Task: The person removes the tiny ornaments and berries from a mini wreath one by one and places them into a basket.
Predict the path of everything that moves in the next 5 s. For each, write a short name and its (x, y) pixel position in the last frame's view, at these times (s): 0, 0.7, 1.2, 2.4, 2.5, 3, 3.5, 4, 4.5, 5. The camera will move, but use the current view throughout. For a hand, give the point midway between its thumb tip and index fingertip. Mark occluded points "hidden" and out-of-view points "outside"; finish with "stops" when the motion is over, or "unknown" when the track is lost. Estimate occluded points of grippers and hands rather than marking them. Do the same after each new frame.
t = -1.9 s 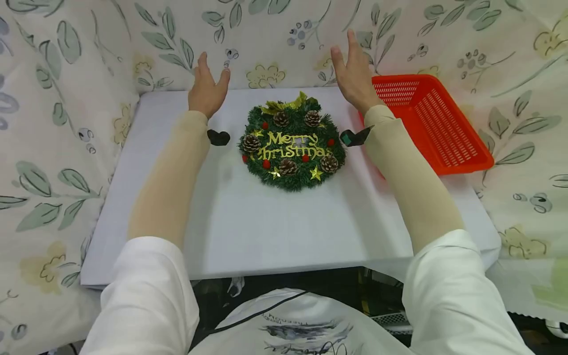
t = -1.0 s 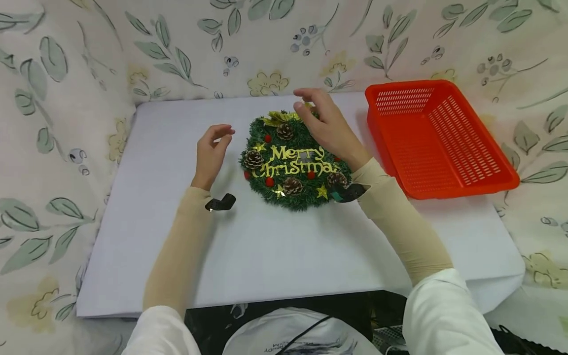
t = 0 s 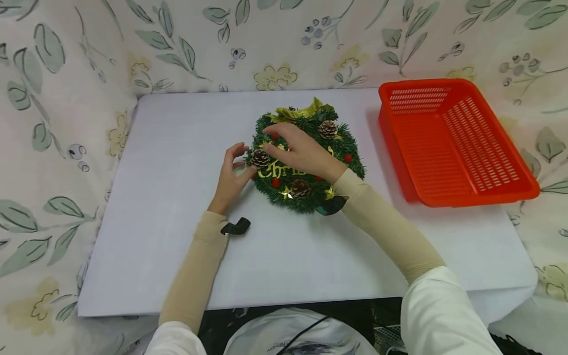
right hand: (263, 140) (244, 144) (249, 154) (250, 161) (250, 161) (250, 161) (251, 158) (251, 157) (252, 155) (253, 152)

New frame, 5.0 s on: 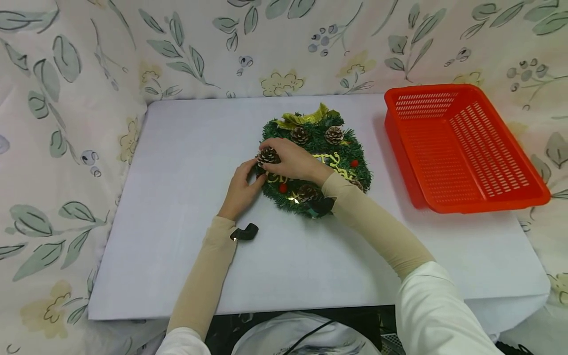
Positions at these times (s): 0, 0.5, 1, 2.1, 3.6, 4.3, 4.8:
small brown pine cone: (268, 156) (271, 151) (276, 147) (292, 134) (325, 117) (340, 108) (360, 102)
right hand: (260, 157) (263, 153) (267, 147) (281, 133) (315, 116) (335, 106) (355, 100)

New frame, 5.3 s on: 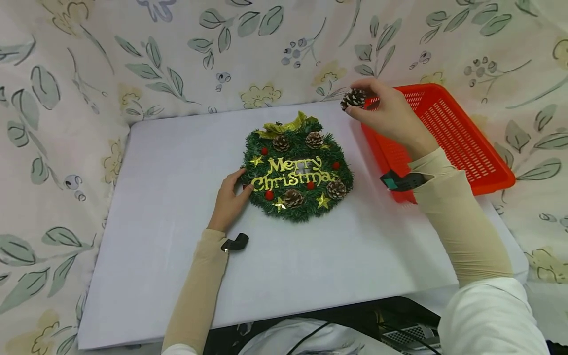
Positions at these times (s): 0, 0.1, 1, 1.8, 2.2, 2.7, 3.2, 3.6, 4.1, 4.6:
small brown pine cone: (354, 99) (359, 98) (397, 94) (409, 95) (406, 101) (403, 110) (400, 117) (398, 122) (390, 125) (387, 129)
right hand: (349, 97) (353, 95) (392, 90) (404, 91) (402, 98) (399, 107) (398, 115) (396, 121) (389, 127) (387, 130)

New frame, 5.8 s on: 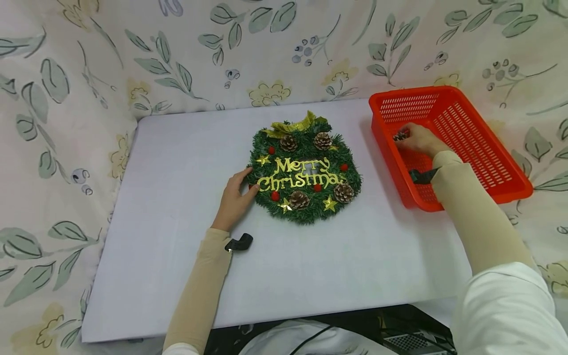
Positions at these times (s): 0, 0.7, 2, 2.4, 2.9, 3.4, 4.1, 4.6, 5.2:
right hand: (397, 136) (403, 118) (376, 79) (357, 92) (334, 115) (318, 136) (304, 161) (304, 170) (298, 180)

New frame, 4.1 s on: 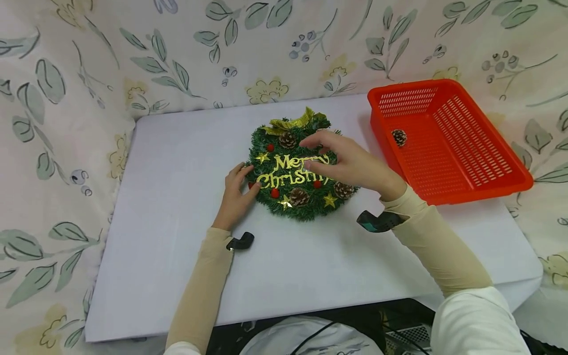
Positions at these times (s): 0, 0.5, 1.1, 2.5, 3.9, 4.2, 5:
left hand: (256, 174) (275, 181) (291, 191) (294, 199) (294, 199) unknown
right hand: (302, 158) (303, 167) (297, 177) (294, 195) unknown

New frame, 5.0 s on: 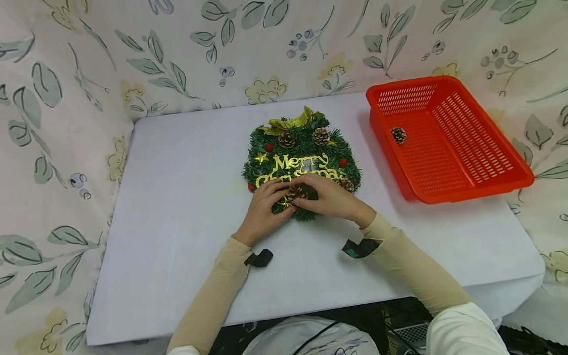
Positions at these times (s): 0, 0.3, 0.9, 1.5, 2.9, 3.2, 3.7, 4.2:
small brown pine cone: (298, 192) (298, 191) (299, 190) (299, 184) (303, 172) (307, 166) (314, 160) (319, 154)
right hand: (291, 194) (291, 193) (292, 191) (292, 188) (297, 175) (299, 170) (306, 163) (314, 156)

